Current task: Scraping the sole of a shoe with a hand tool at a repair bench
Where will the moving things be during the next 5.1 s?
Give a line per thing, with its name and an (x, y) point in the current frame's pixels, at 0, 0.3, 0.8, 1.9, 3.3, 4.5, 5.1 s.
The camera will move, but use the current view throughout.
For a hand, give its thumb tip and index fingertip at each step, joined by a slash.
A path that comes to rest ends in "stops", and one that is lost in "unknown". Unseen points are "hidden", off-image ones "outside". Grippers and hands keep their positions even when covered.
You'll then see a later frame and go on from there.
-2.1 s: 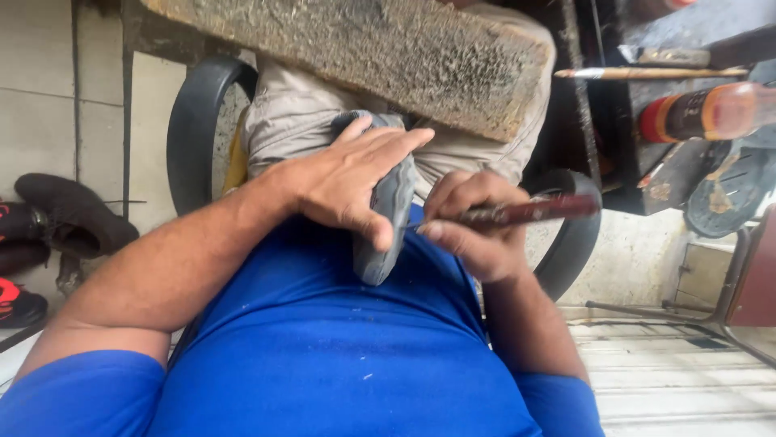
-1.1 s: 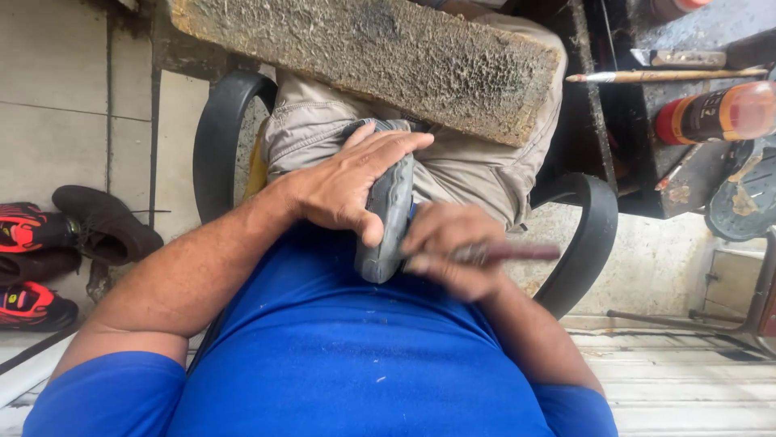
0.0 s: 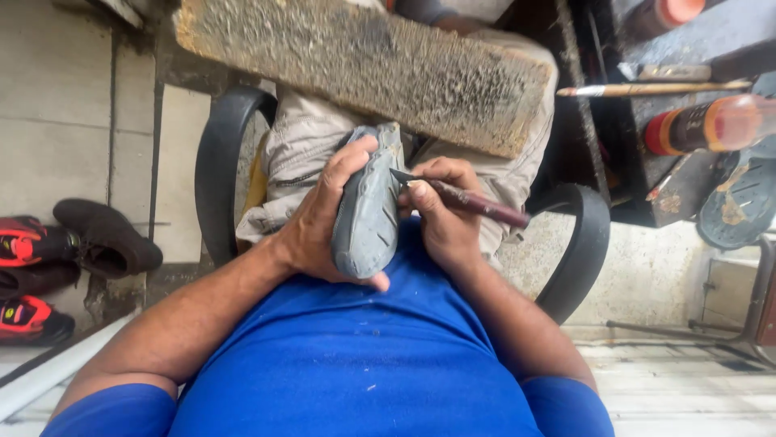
grey-soled sneaker: (370, 204) (351, 107) (312, 239) (326, 257) (326, 260) stops
knife with dark red handle: (461, 198) (531, 225) (460, 266) (518, 200) (491, 247) (440, 285) (411, 270)
left hand: (380, 293)/(360, 159) (300, 94)/(346, 11) (376, 167)/(409, 179) (395, 197)/(411, 214) (455, 208)/(430, 222) (445, 209)/(422, 211) (435, 232)/(428, 222)
right hand: (415, 187)/(431, 176) (471, 211)/(474, 197) (407, 261)/(414, 259) (454, 191)/(472, 195) (430, 257)/(437, 259) (391, 289)/(395, 277) (364, 272)/(369, 268)

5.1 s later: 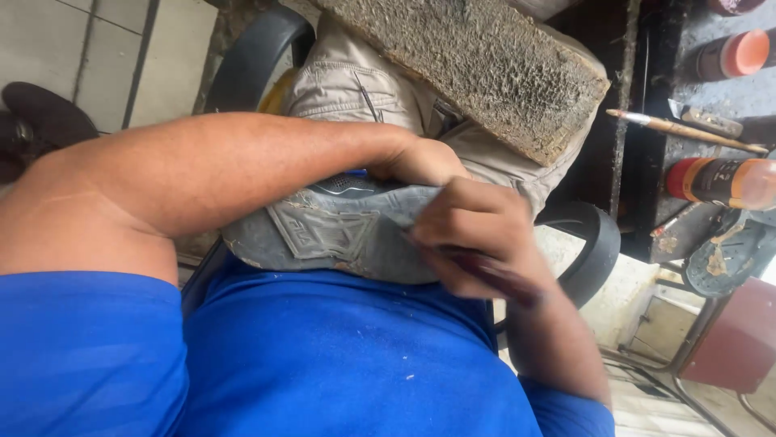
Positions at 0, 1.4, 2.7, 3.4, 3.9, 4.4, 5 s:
grey-soled sneaker: (346, 231) (466, 184) (465, 177) (464, 177) (456, 177) (454, 176) (405, 205)
knife with dark red handle: (467, 261) (661, 262) (518, 309) (510, 307) (567, 303) (589, 270) (556, 240)
left hand: (476, 222)/(458, 209) (545, 36)/(534, 78) (500, 20)/(459, 65) (495, 7)/(452, 57) (484, 7)/(434, 54) (503, 17)/(469, 69) (545, 99)/(517, 138)
right hand: (413, 252)/(419, 249) (586, 207)/(612, 210) (483, 248)/(495, 255) (482, 282)/(518, 286) (534, 256)/(553, 275) (512, 227)/(543, 222) (488, 209)/(510, 217)

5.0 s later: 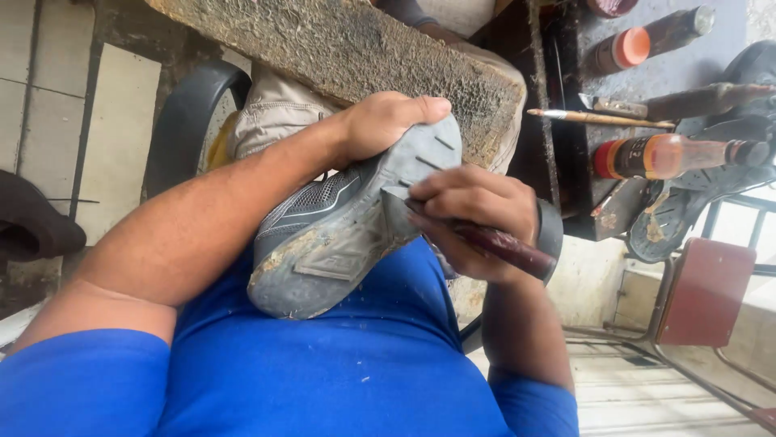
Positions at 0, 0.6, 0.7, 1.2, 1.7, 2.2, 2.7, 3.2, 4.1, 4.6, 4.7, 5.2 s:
grey-soled sneaker: (352, 225) (353, 182) (364, 174) (330, 185) (327, 189) (325, 188) (282, 170) (332, 111) (345, 156) stops
knife with dark red handle: (470, 234) (464, 297) (535, 253) (432, 300) (444, 294) (467, 281) (399, 346) (452, 172) (484, 189) (483, 211) (489, 226) (479, 206)
left hand: (451, 113)/(438, 149) (380, 49)/(382, 79) (383, 31)/(400, 70) (309, 50)/(350, 72) (306, 56)/(346, 75) (294, 58)/(313, 90) (221, 51)/(252, 52) (267, 95)/(211, 23) (358, 163)/(383, 150) (361, 170)/(384, 147) (358, 169)/(385, 147) (358, 184)/(391, 146)
right hand: (410, 216)/(428, 220) (406, 290)/(427, 290) (459, 233)/(491, 233) (372, 277)/(401, 283) (429, 285)/(436, 281) (381, 269)/(416, 272) (324, 337)/(343, 343) (417, 164)/(429, 157) (432, 179)/(445, 175) (437, 211)/(449, 213) (445, 235)/(451, 235) (440, 197)/(454, 196)

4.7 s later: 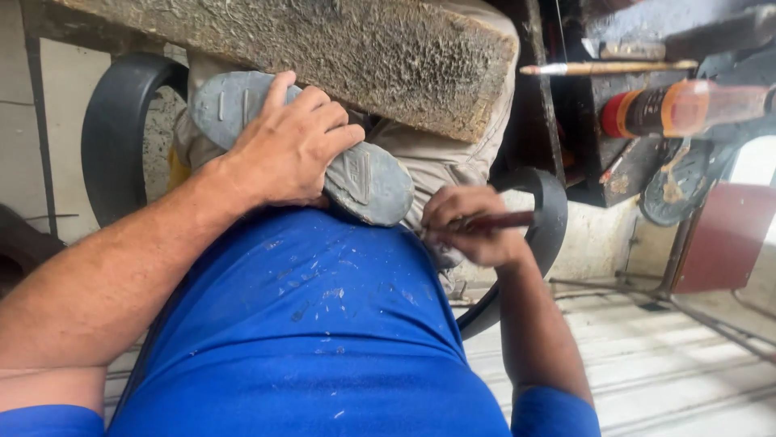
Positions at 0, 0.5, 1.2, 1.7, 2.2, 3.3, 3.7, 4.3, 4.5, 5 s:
grey-soled sneaker: (306, 149) (307, 148) (304, 148) (303, 150) (358, 136) (380, 173) (378, 174) (356, 191) (351, 193) (344, 201)
knife with dark red handle: (475, 223) (464, 197) (438, 176) (451, 217) (539, 217) (503, 195) (516, 199) (512, 216) (503, 243) (527, 221)
left hand: (324, 164)/(351, 136) (326, 181)/(358, 134) (324, 177)/(351, 135) (329, 147)/(346, 148) (399, 201)/(379, 113) (407, 179)/(413, 112) (407, 192)/(406, 119) (353, 226)/(394, 153) (345, 224)/(396, 154) (330, 231)/(393, 166)
right hand: (425, 238)/(432, 236) (419, 190)/(435, 188) (388, 170)/(402, 169) (393, 233)/(410, 230) (477, 201)/(493, 197) (469, 182)/(486, 173) (475, 185)/(493, 178) (460, 207)/(484, 208) (446, 236)/(473, 238) (459, 234)/(484, 229)

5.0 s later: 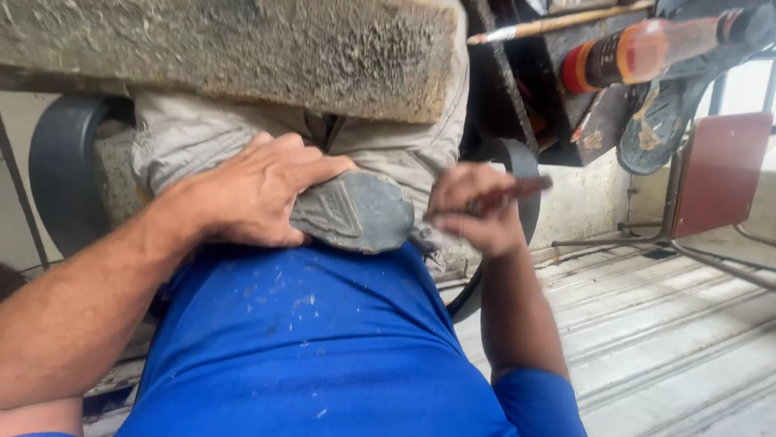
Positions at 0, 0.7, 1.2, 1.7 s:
grey-soled sneaker: (309, 209) (306, 207) (292, 225) (296, 220)
knife with dark red handle: (487, 200) (472, 208) (445, 222) (467, 260)
left hand: (299, 242)/(351, 166) (293, 236)/(350, 178) (259, 231)/(348, 197) (263, 224)/(349, 205)
right hand: (424, 224)/(447, 215) (424, 220)/(435, 215) (388, 241)/(404, 237) (409, 268)/(423, 267)

